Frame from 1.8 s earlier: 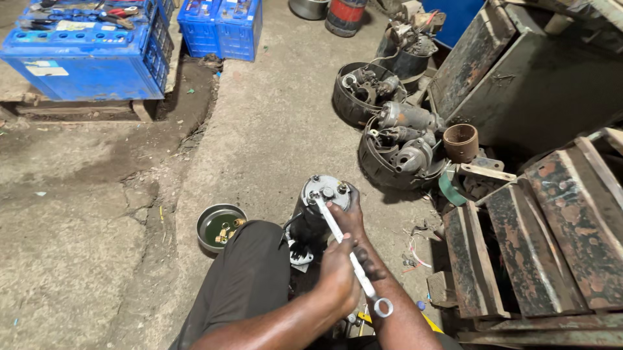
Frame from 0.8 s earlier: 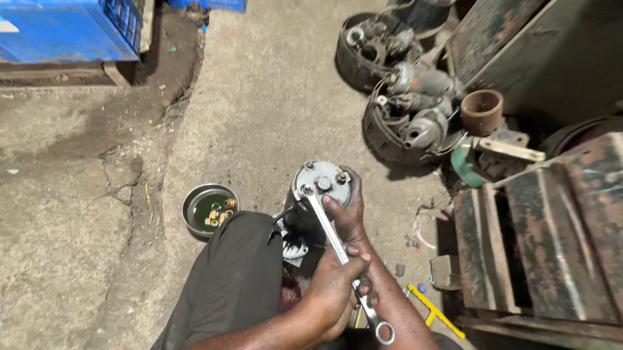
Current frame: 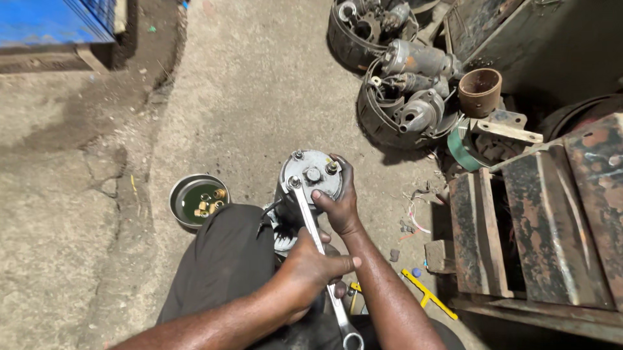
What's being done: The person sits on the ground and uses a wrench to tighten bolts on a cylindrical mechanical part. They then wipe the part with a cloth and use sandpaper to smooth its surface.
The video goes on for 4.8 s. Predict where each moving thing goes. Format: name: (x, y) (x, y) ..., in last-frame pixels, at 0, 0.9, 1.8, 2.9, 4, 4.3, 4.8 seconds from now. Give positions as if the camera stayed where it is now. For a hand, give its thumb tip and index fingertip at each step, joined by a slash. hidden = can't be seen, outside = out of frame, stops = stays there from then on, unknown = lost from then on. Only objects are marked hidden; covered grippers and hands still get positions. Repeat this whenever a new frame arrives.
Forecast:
long silver ring wrench: (322, 261) (297, 263) (348, 238) (333, 262) (347, 244) (343, 247) (368, 190)
left hand: (356, 259)/(331, 236) (314, 227)/(313, 238) (375, 227)/(345, 207) (330, 226)/(341, 233) (374, 240)/(341, 200) (369, 246)/(350, 228) (377, 166)/(391, 183)
right hand: (315, 192)/(334, 154) (314, 190)/(332, 153) (317, 201)/(340, 164) (318, 188)/(336, 155) (313, 179)/(334, 146) (319, 182)/(338, 152) (412, 206)/(392, 194)

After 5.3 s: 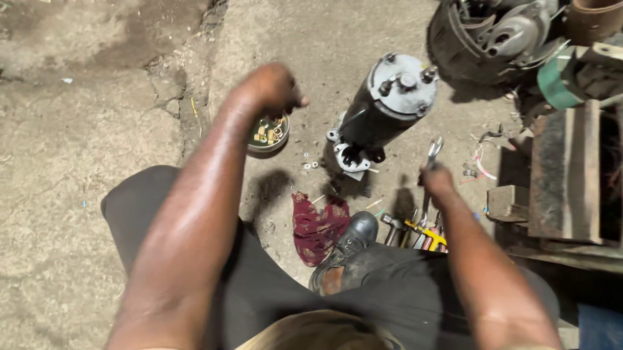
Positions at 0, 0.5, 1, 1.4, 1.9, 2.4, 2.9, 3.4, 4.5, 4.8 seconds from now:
long silver ring wrench: (429, 182) (405, 219) (398, 210) stops
maroon patterned cloth: (318, 227) (318, 227) (321, 211) (329, 253) (308, 248) (301, 264) stops
small grey piece of sandpaper: hidden hidden hidden (333, 209) (333, 209) (328, 214) (336, 213) (340, 222) (349, 215) (344, 212)
small metal washer: (314, 164) (314, 164) (314, 164) (321, 164) (316, 177) (310, 193) (303, 212) (328, 211) hidden hidden
left hand: (300, 96)/(286, 100) (285, 169)/(284, 172) (316, 164)/(315, 157) (320, 168)/(319, 159) (323, 176)/(318, 170) (288, 236)/(289, 226) (298, 216)/(304, 206) (334, 213)/(333, 205) (341, 212)/(346, 212) (338, 220)/(339, 216)
right hand: (419, 161)/(416, 167) (391, 208)/(408, 205) (318, 231)/(320, 212) (358, 285)/(345, 273) (315, 250)/(313, 247) (333, 216)/(335, 204) (336, 212)/(346, 202) (342, 220)/(343, 216) (350, 221)/(345, 212) (350, 218)/(342, 209)

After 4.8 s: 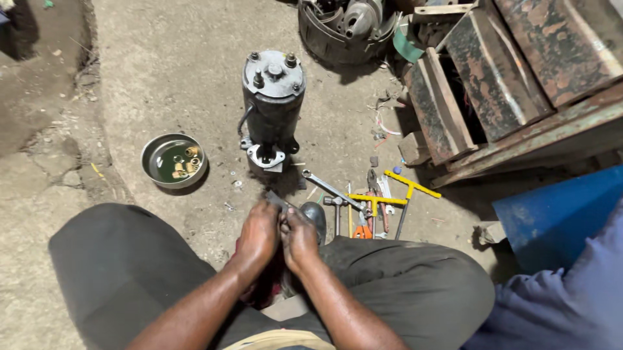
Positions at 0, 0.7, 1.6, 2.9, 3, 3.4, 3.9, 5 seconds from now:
maroon patterned cloth: (265, 285) (265, 285) (265, 285) (265, 285) (265, 285) (265, 285) (265, 285) (265, 267)
small grey piece of sandpaper: (277, 201) (282, 196) (283, 196) (289, 193) (285, 193) (272, 209) (272, 212) (283, 205)
left hand: (277, 211)/(278, 208) (278, 208)/(277, 206) (281, 208)/(283, 200) (282, 203)/(278, 196) (282, 206)/(278, 199) (255, 93)/(254, 86) (274, 66)/(264, 63) (265, 71)/(267, 67)
right hand: (290, 207)/(280, 202) (293, 206)/(285, 206) (297, 202)/(288, 202) (300, 204)/(291, 197) (299, 204)/(290, 198) (285, 211)/(276, 204) (283, 213)/(277, 208) (272, 290)/(265, 277)

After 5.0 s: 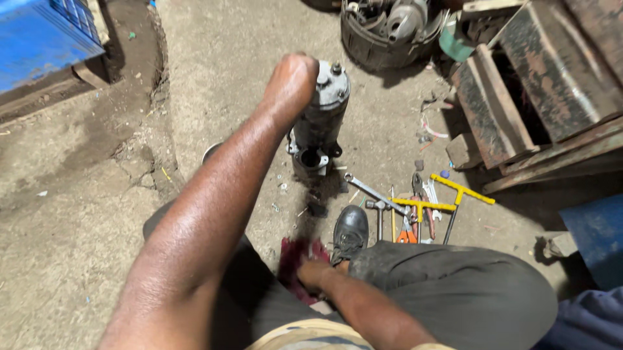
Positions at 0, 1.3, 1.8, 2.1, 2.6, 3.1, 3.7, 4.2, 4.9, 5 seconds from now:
maroon patterned cloth: (303, 267) (368, 237) (352, 246) (330, 258) (330, 264) (328, 260) (378, 224) (384, 244) (364, 188) (369, 166)
left hand: (307, 77)/(309, 74) (318, 76)/(311, 66) (311, 76)/(310, 75) (308, 75)/(304, 70) (314, 77)/(304, 74) (310, 87)/(305, 71) (305, 77)/(308, 63) (294, 61)/(284, 42) (289, 77)/(275, 55) (275, 82)/(261, 66)
right hand: (309, 291)/(302, 278) (388, 194)/(369, 187) (357, 201)/(341, 197) (329, 213)/(321, 214) (325, 251)/(321, 247) (318, 241)/(310, 241) (362, 198)/(344, 189) (379, 194)/(352, 189) (424, 171)/(392, 159) (448, 145)/(410, 135)

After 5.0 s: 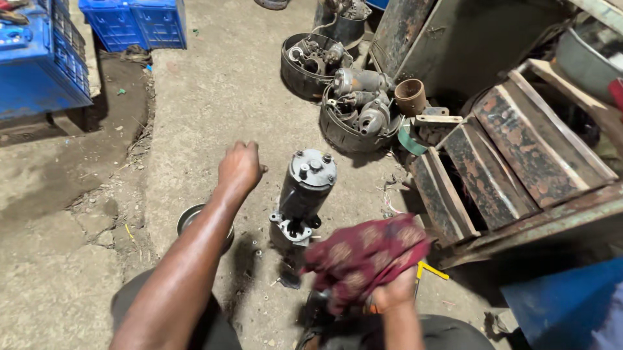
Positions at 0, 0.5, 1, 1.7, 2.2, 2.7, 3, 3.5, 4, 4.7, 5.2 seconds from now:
maroon patterned cloth: (366, 259) (319, 162) (356, 186) (343, 194) (346, 185) (332, 208) (337, 221) (339, 173) (325, 165) (409, 272) (380, 301)
small grey piece of sandpaper: (290, 279) (290, 279) (290, 279) (290, 279) (290, 279) (290, 279) (290, 279) (290, 279) (290, 279) (297, 278) (305, 279)
left hand: (266, 164)/(255, 149) (253, 177)/(240, 161) (254, 174)/(240, 160) (263, 178)/(252, 163) (258, 176)/(246, 163) (260, 176)/(250, 163) (260, 176)/(250, 163) (252, 177)/(242, 166) (252, 173)/(245, 171) (292, 284)/(293, 283) (302, 273)/(301, 273)
right hand: (411, 235)/(381, 223) (330, 162)/(334, 157) (347, 167)/(355, 158) (328, 152)/(344, 156) (329, 161)/(341, 163) (332, 189)/(337, 178) (336, 178)/(348, 180) (328, 155)/(327, 147) (330, 130)/(330, 128) (415, 248)/(416, 250) (380, 306)/(376, 302)

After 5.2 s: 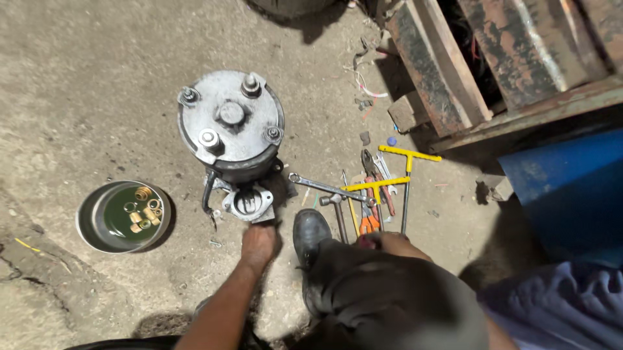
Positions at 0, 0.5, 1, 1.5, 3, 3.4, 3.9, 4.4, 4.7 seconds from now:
small grey piece of sandpaper: (272, 258) (276, 311) (227, 329) (153, 277) (129, 269) (146, 278) (178, 273) (133, 278) (132, 281)
left hand: (273, 229)/(272, 228) (273, 297)/(268, 299) (242, 332)/(229, 321) (145, 264)/(145, 255) (131, 259)/(129, 245) (152, 269)/(153, 259) (184, 265)/(186, 257) (129, 265)/(128, 255) (129, 265)/(125, 257)
right hand: (371, 250)/(365, 243) (327, 188)/(316, 159) (201, 217)/(195, 209) (199, 233)/(185, 216) (154, 246)/(129, 224) (170, 279)/(162, 255) (185, 278)/(183, 253) (172, 217)/(212, 221) (167, 217)/(185, 232)

